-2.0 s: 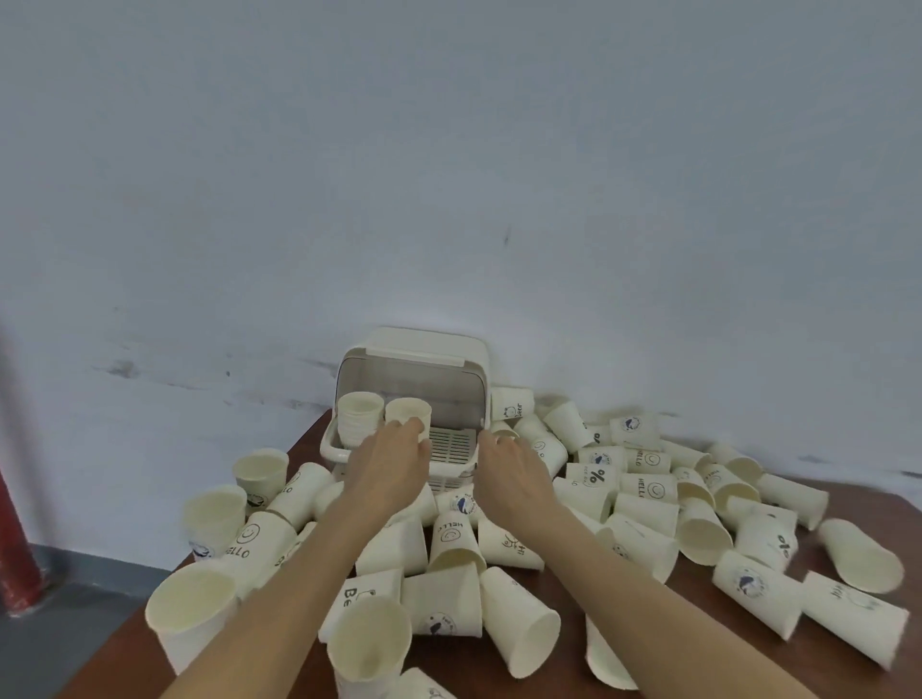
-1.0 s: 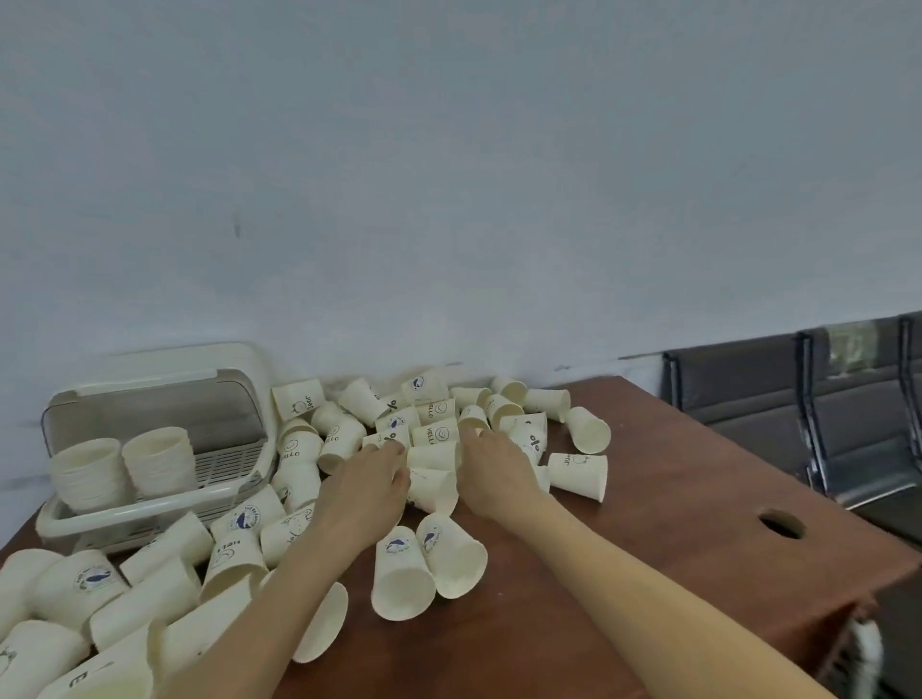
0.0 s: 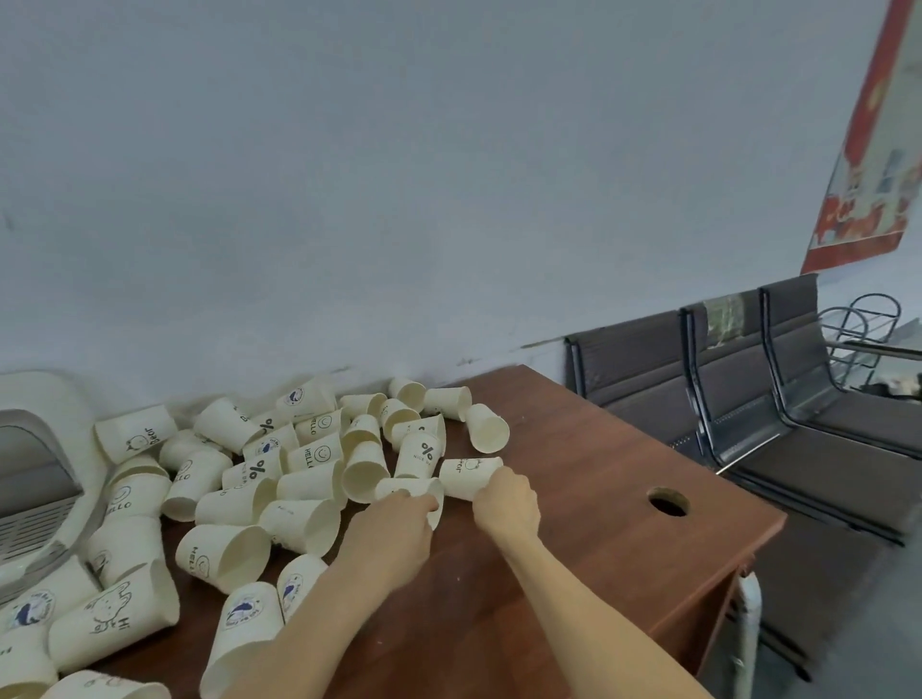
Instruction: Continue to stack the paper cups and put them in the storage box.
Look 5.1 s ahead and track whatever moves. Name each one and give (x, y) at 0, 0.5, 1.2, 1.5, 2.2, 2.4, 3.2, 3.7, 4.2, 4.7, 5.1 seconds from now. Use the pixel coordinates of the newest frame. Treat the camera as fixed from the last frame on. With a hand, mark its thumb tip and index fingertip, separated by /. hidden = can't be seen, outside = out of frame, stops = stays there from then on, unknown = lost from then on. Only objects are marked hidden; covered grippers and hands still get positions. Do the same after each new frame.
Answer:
paper cup with blue logo: (411, 496) (408, 491) (408, 492) (409, 490) (302, 457) (235, 457) outside outside outside outside outside
paper cup with black lettering: (470, 477) (463, 474) (484, 474) (480, 475) (359, 465) (296, 458) outside outside outside stops
left hand: (423, 510)/(438, 498) (421, 513)/(435, 496) (418, 519)/(425, 496) (399, 520)/(413, 498) (290, 471)/(292, 464) (196, 491)/(209, 478) outside outside outside outside outside
right hand: (492, 494)/(498, 484) (485, 478)/(488, 473) (503, 477)/(498, 471) (502, 484)/(494, 481) (381, 460)/(374, 462) (315, 458)/(311, 464) outside/(3, 489) outside outside outside outside

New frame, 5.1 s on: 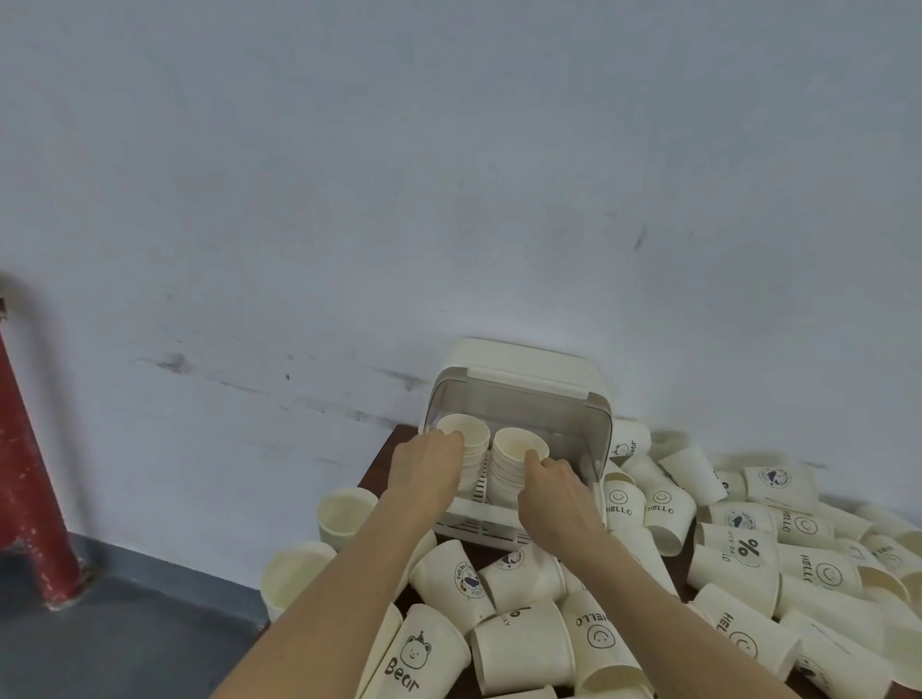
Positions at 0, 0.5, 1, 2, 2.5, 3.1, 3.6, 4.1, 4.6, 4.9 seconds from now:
HELLO smiley paper cup: (752, 643) (752, 643) (752, 643) (752, 643) (756, 620) (805, 610) (802, 622) (749, 613) (661, 572) (613, 550)
white paper cup: (812, 649) (812, 649) (812, 649) (812, 649) (824, 659) (817, 655) (794, 633) (787, 599) (723, 546) (654, 511)
left hand: (432, 459)/(449, 444) (472, 463)/(477, 414) (554, 531)/(552, 507) (806, 676)/(826, 664) (795, 663)/(794, 641) (801, 622)/(798, 605) (797, 613)/(787, 605) (754, 587)/(730, 596) (667, 550)/(639, 574) (618, 529)/(589, 559)
right hand: (537, 479)/(528, 461) (543, 495)/(540, 445) (639, 554)/(626, 522) outside/(885, 662) outside outside (886, 677)/(870, 666) (857, 626)/(843, 638) (782, 560)/(765, 573) (697, 522)/(686, 539)

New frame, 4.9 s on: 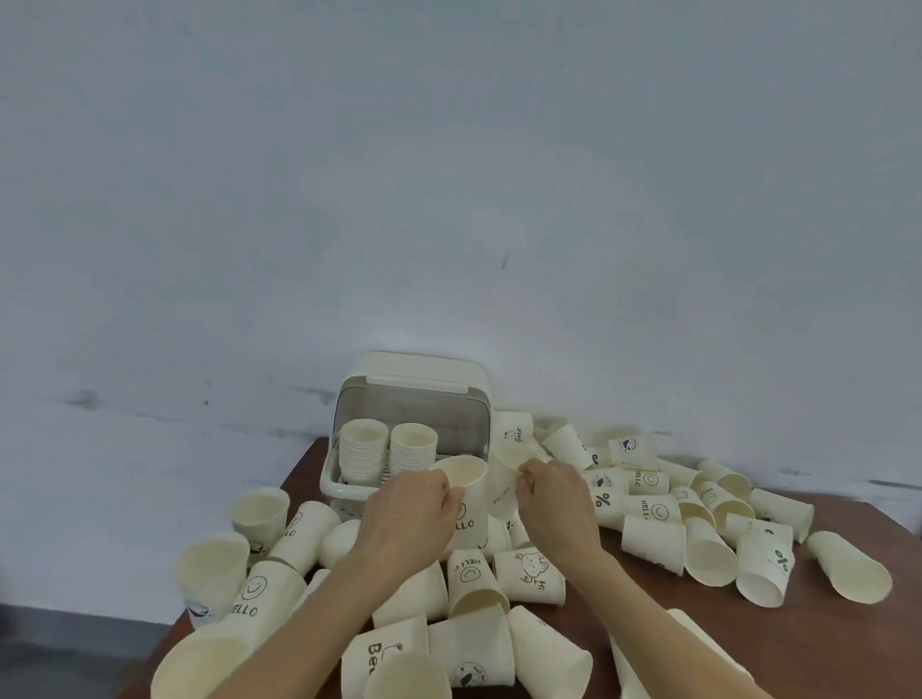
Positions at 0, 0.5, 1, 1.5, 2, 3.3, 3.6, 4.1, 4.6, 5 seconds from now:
HELLO smiley paper cup: (462, 497) (407, 481) (389, 483) (373, 412) (360, 409) (360, 429) stops
white paper cup: (511, 473) (421, 408) (415, 427) (413, 438) stops
left hand: (458, 478)/(441, 504) (396, 474)/(386, 493) (374, 472)/(368, 491) (363, 417)/(362, 433) (353, 411)/(351, 426) (428, 472)/(432, 449) (497, 509)/(499, 482) (566, 581)/(573, 541) (675, 606)/(678, 569) (705, 582)/(712, 563)
right hand: (528, 471)/(525, 487) (442, 402)/(436, 406) (431, 437)/(426, 443) (426, 460)/(421, 458) (429, 465)/(421, 441) (489, 496)/(478, 465) (560, 538)/(547, 498) (654, 607)/(644, 555) (737, 626)/(723, 581) (785, 568)/(776, 558)

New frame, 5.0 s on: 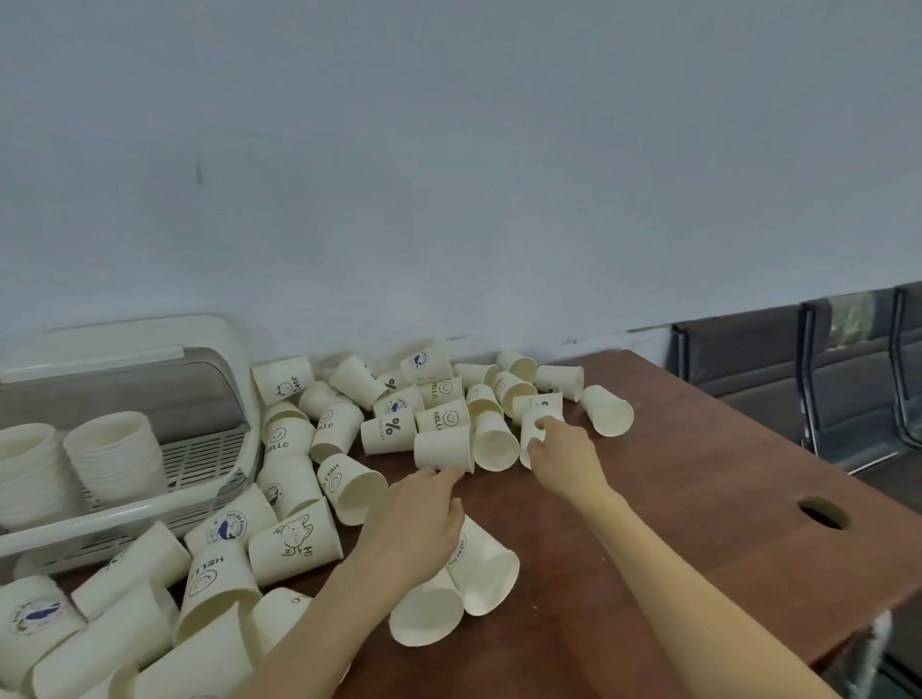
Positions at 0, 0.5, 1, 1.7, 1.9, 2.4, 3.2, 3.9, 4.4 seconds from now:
HELLO smiley paper cup: (351, 487) (351, 487) (337, 471) (375, 467) (374, 444) (300, 444) (57, 485) outside outside
paper cup with percent sign: (537, 434) (538, 438) (537, 444) (528, 450) (519, 429) (403, 406) (155, 429) (70, 403) (94, 430)
left hand: (459, 486)/(470, 462) (433, 468)/(443, 457) (390, 469)/(397, 472) (354, 479)/(358, 450) (349, 470)/(351, 444) (277, 432)/(272, 446) outside outside outside
right hand: (542, 438)/(539, 429) (544, 423)/(547, 419) (541, 430)/(551, 422) (542, 441)/(538, 439) (530, 425)/(524, 431) (417, 397)/(417, 413) (166, 431)/(169, 449) (72, 403)/(93, 419) (119, 439)/(120, 446)

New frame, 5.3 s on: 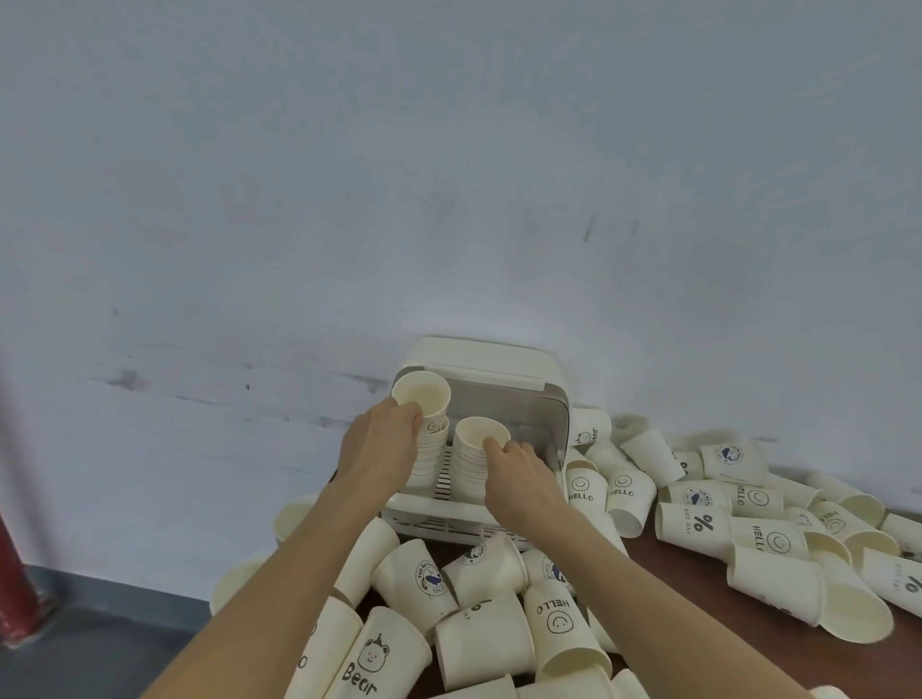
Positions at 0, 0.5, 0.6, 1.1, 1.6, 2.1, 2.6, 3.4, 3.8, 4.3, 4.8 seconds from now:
HELLO smiley paper cup: (422, 399) (419, 427) stops
left hand: (416, 408)/(411, 426) (434, 441)/(415, 427) (436, 454)/(415, 411) (475, 486)/(470, 446) (570, 579)/(565, 510) (660, 622)/(676, 574) (676, 650)/(700, 622) outside outside outside outside
right hand: (502, 470)/(491, 451) (501, 473)/(489, 444) (499, 476)/(490, 429) (551, 518)/(533, 481) (633, 606)/(612, 536) (733, 665)/(708, 582) outside/(799, 636) outside outside outside outside

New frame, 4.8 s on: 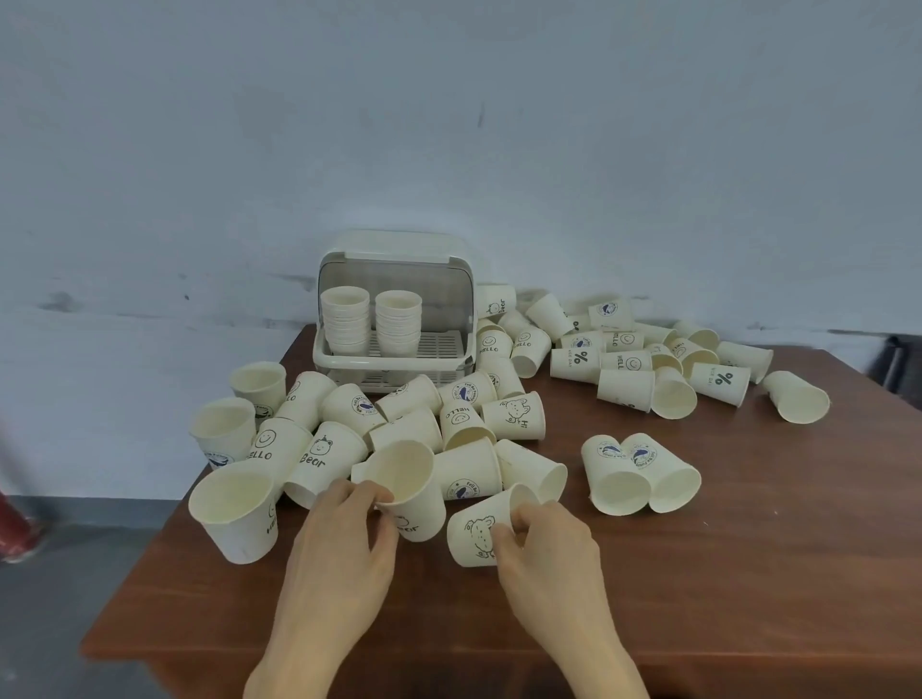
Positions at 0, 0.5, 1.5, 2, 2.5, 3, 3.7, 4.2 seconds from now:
white paper cup with small print: (405, 489) (392, 388) (342, 343) (332, 241) (345, 286) (346, 298) stops
paper cup with Hi cartoon animal: (488, 529) (471, 412) (399, 293) (398, 302) stops
left hand: (387, 505)/(395, 491) (385, 413)/(388, 408) (325, 335)/(332, 347) (322, 247)/(323, 263) (338, 279)/(338, 294) (358, 299)/(342, 275) (452, 285)/(445, 255) (517, 316)/(514, 291)
right hand: (500, 512)/(511, 545) (483, 414)/(485, 427) (422, 294)/(416, 302) (417, 316)/(413, 310) (419, 323)/(407, 302) (422, 330)/(404, 285) (507, 321)/(499, 284) (560, 355)/(554, 328)

